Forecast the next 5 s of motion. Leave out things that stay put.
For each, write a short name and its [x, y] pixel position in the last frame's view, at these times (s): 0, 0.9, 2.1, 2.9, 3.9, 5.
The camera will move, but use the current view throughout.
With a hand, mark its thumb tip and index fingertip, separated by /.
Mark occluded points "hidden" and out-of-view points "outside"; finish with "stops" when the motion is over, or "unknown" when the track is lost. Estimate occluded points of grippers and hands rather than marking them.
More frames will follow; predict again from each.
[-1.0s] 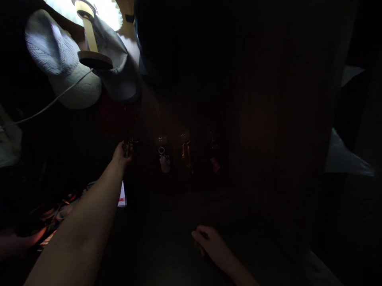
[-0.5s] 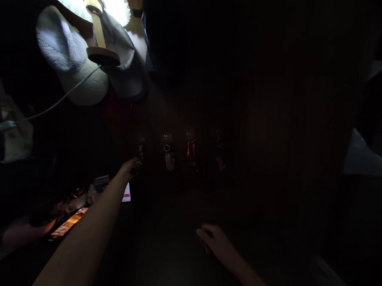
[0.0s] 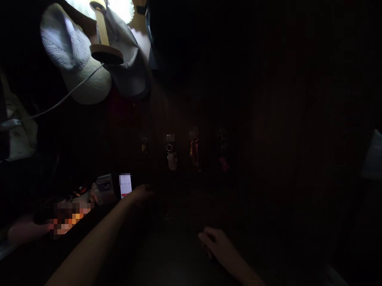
keychain with yellow tag: [144, 147] [143, 144] [143, 146] [144, 145] [143, 145] [139, 137]
left hand: [153, 186]/[150, 184] [144, 142]/[143, 141] [141, 145]/[144, 142] [142, 143]/[144, 146] [144, 145]/[146, 145] [143, 138]/[144, 137]

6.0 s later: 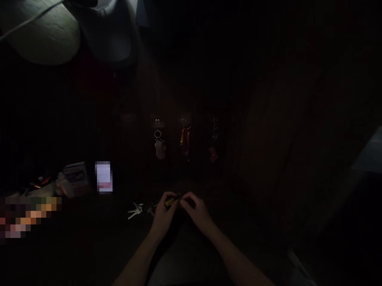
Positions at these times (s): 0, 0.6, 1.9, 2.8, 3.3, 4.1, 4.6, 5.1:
keychain with yellow tag: [172, 201] [181, 198] [181, 200] [182, 203] [185, 203] [182, 198] [169, 195] [157, 192]
left hand: [178, 198]/[176, 195] [184, 206]/[180, 190] [180, 201]/[181, 197] [180, 204]/[181, 199] [184, 211]/[185, 207] [157, 196]/[159, 192] [149, 178]/[151, 181] [129, 123]/[129, 124]
right hand: [182, 199]/[182, 201] [189, 191]/[191, 197] [184, 196]/[185, 200] [186, 198]/[185, 203] [187, 195]/[187, 199] [185, 197]/[184, 201] [184, 196]/[181, 194] [180, 197]/[177, 200]

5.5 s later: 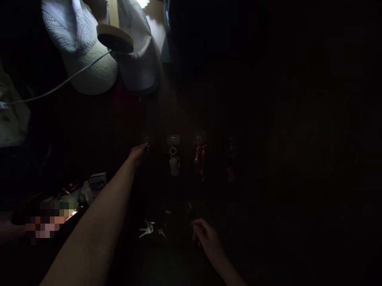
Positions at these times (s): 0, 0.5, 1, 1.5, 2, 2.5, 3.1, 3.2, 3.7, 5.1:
keychain with white charm: [174, 164] [176, 164] [176, 162] [173, 161] [168, 146] [134, 226] stops
keychain with orange-red strap: [200, 160] [200, 160] [200, 160] [200, 160] [200, 160] [200, 160] [198, 153] [198, 153] [200, 151] hidden
keychain with pink charm: [232, 172] [232, 172] [232, 172] [232, 172] [232, 172] [232, 172] hidden hidden hidden [230, 156]
left hand: [147, 144]/[148, 144] [182, 156]/[170, 151] [176, 154]/[178, 159] [175, 152]/[181, 156] [170, 140]/[173, 144] [151, 195]/[149, 194] [207, 155]/[204, 156] [206, 156]/[204, 156] [204, 143]/[205, 147] [238, 160]/[231, 152]
right hand: [194, 223]/[191, 227] [193, 223]/[192, 229] [200, 206]/[195, 203] [182, 149]/[173, 140] [184, 149]/[175, 140] [204, 167]/[193, 160] [210, 169]/[200, 160] [218, 158]/[205, 151] [213, 148]/[201, 140] [239, 165]/[230, 154]

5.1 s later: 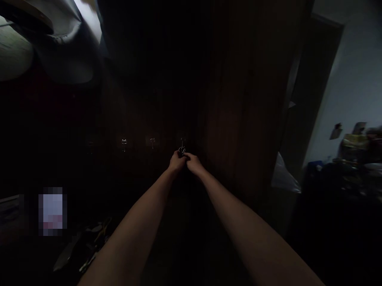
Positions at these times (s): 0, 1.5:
keychain with pink charm: [182, 155] [175, 166]
left hand: [187, 158]/[183, 152] [180, 166]/[180, 167]
right hand: [188, 162]/[181, 153] [189, 151]/[183, 141]

